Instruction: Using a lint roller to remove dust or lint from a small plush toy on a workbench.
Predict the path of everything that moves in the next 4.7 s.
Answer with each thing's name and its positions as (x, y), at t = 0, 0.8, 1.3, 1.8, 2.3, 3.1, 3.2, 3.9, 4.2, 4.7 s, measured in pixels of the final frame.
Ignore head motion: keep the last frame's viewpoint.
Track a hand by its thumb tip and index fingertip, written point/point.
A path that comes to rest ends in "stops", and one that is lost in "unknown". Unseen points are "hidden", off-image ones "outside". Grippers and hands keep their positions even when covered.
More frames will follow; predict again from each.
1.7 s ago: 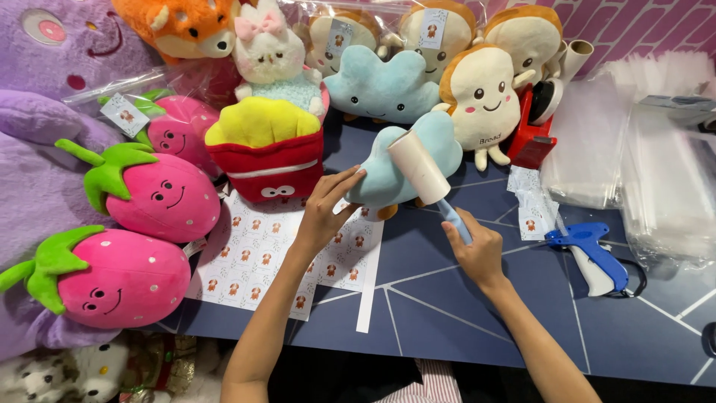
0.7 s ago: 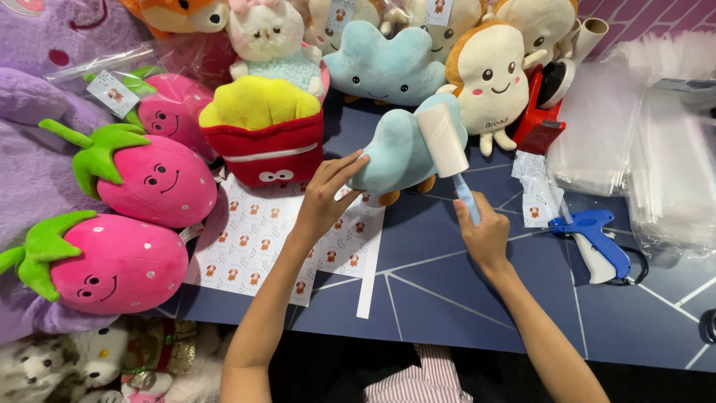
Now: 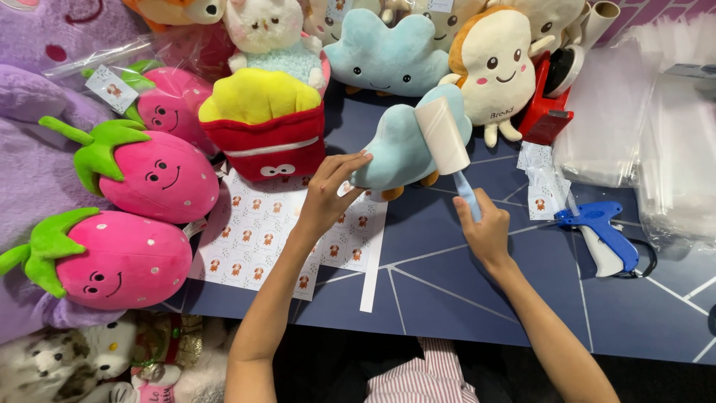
lint roller with blue handle: (446, 147) (430, 155) (434, 148) (462, 135) (435, 148) (471, 137) (461, 136) (451, 139) (468, 137) (466, 134)
left hand: (366, 186)/(372, 156) (362, 189)/(368, 166) (356, 185)/(359, 158) (364, 177)/(343, 153) (367, 185)/(341, 147) (365, 190)/(348, 159) (365, 188)/(352, 159) (356, 181)/(346, 154) (356, 180)/(344, 152) (355, 182)/(349, 156)
right hand: (458, 197)/(465, 212) (446, 201)/(461, 212) (452, 199)/(463, 208) (469, 189)/(472, 200) (451, 198)/(461, 198) (466, 192)/(468, 202) (457, 197)/(462, 202) (456, 195)/(456, 199) (467, 191)/(459, 195) (465, 190)/(459, 193)

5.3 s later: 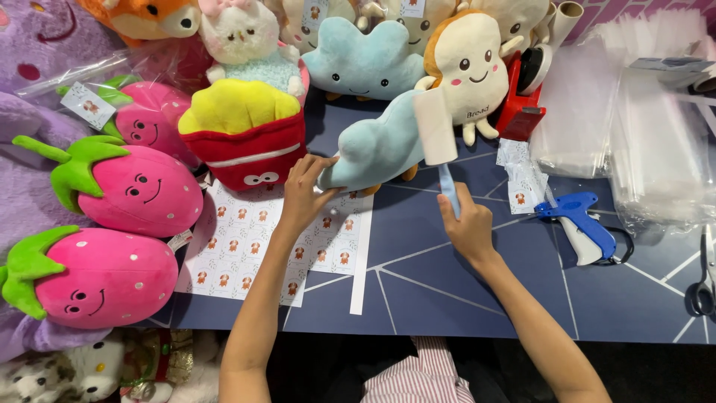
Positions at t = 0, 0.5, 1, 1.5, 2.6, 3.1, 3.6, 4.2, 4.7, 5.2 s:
lint roller with blue handle: (437, 139) (452, 135) (432, 139) (442, 135) (445, 137) (395, 163) (397, 163) (440, 140) (439, 142) (398, 160)
left hand: (340, 189)/(337, 163) (342, 187)/(334, 162) (342, 187)/(334, 158) (340, 185)/(332, 154) (344, 183)/(328, 150) (347, 184)/(327, 157) (338, 195)/(326, 155) stops
right hand: (441, 194)/(445, 195) (452, 187)/(447, 190) (441, 194)/(445, 196) (444, 188)/(443, 191) (442, 192)/(445, 201) (416, 210)/(429, 206) (414, 214)/(426, 209) (440, 196)/(449, 199) (440, 198)/(451, 200) (416, 213)/(429, 209)

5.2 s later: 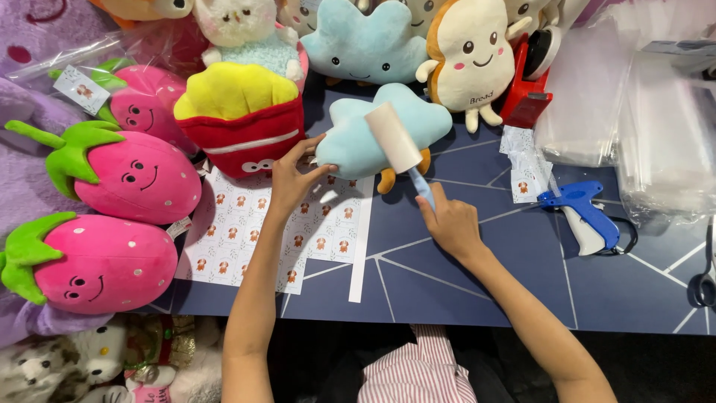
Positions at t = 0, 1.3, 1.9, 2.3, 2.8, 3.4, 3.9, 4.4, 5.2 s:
lint roller with blue handle: (399, 147) (430, 136) (427, 136) (390, 159) (411, 141) (408, 145) (435, 133) stops
right hand: (417, 200)/(431, 196) (431, 196)/(447, 192) (433, 194)/(449, 189) (413, 211)/(425, 202) (421, 200)/(432, 197) (417, 202)/(425, 200) (435, 189)/(441, 192) (433, 189)/(446, 189) (439, 186)/(445, 180)

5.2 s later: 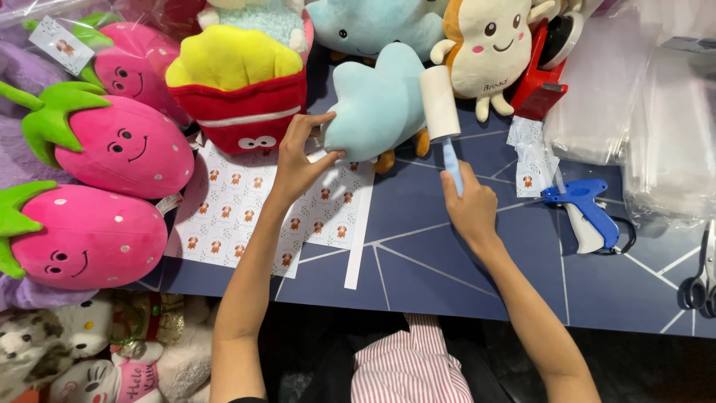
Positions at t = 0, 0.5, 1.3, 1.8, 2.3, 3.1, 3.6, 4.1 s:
lint roller with blue handle: (442, 113) (449, 117) (447, 115) (407, 126) (395, 138) (384, 141) (427, 111) (446, 109)
right hand: (445, 174)/(450, 168) (444, 176)/(447, 179) (440, 171)/(449, 174) (421, 181)/(430, 173) (420, 188)/(428, 179) (415, 187)/(426, 183) (438, 171)/(447, 173) (452, 166)/(460, 170)

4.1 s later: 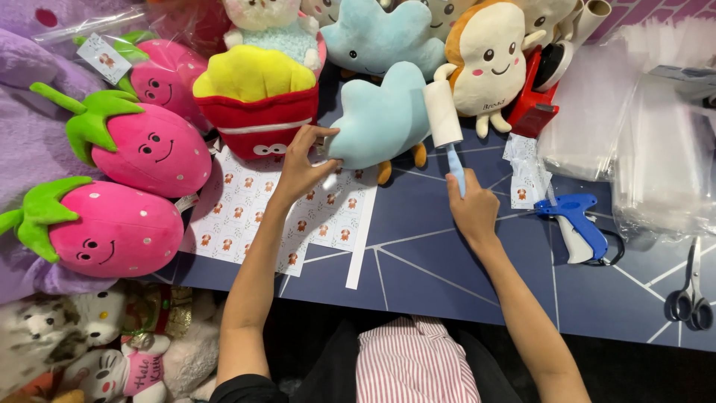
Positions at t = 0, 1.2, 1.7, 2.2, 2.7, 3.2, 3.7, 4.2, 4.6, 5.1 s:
lint roller with blue handle: (445, 124) (427, 130) (441, 124) (433, 128) (413, 135) (393, 150) (408, 139) (422, 133) stops
left hand: (339, 163)/(337, 131) (337, 170)/(339, 146) (343, 173)/(345, 148) (343, 173)/(348, 149) (341, 173)/(349, 150) (343, 175)/(350, 154) (344, 175)/(351, 155) (338, 171)/(346, 152) stops
right hand: (450, 177)/(458, 181) (432, 185)/(443, 189) (441, 180)/(449, 187) (434, 184)/(441, 188) (425, 189)/(435, 189) (414, 197)/(425, 191) (424, 189)/(433, 185) (441, 184)/(447, 176) stops

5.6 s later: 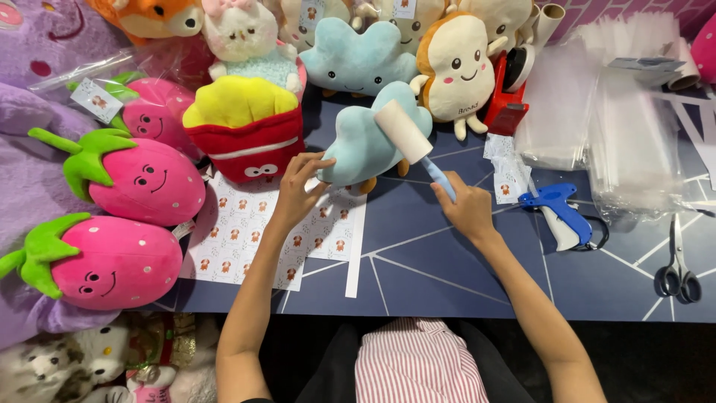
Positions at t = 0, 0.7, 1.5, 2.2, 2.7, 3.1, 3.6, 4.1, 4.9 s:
lint roller with blue handle: (411, 142) (431, 132) (404, 156) (422, 138) (423, 137) (411, 144) (413, 144) (407, 149) (436, 134)
left hand: (327, 183)/(336, 161) (326, 183)/(334, 163) (327, 186)/(335, 169) (327, 185)/(336, 168) (326, 185)/(335, 167) (327, 184)/(336, 165) (327, 184)/(336, 164) (326, 183)/(336, 161) (328, 180)/(323, 148)
right hand: (433, 185)/(441, 182) (444, 183)/(448, 184) (427, 195)/(433, 195) (434, 189)/(436, 192) (434, 189)/(434, 192) (428, 192)/(433, 193) (427, 194)/(434, 193) (426, 195)/(437, 196) (440, 186)/(452, 194)

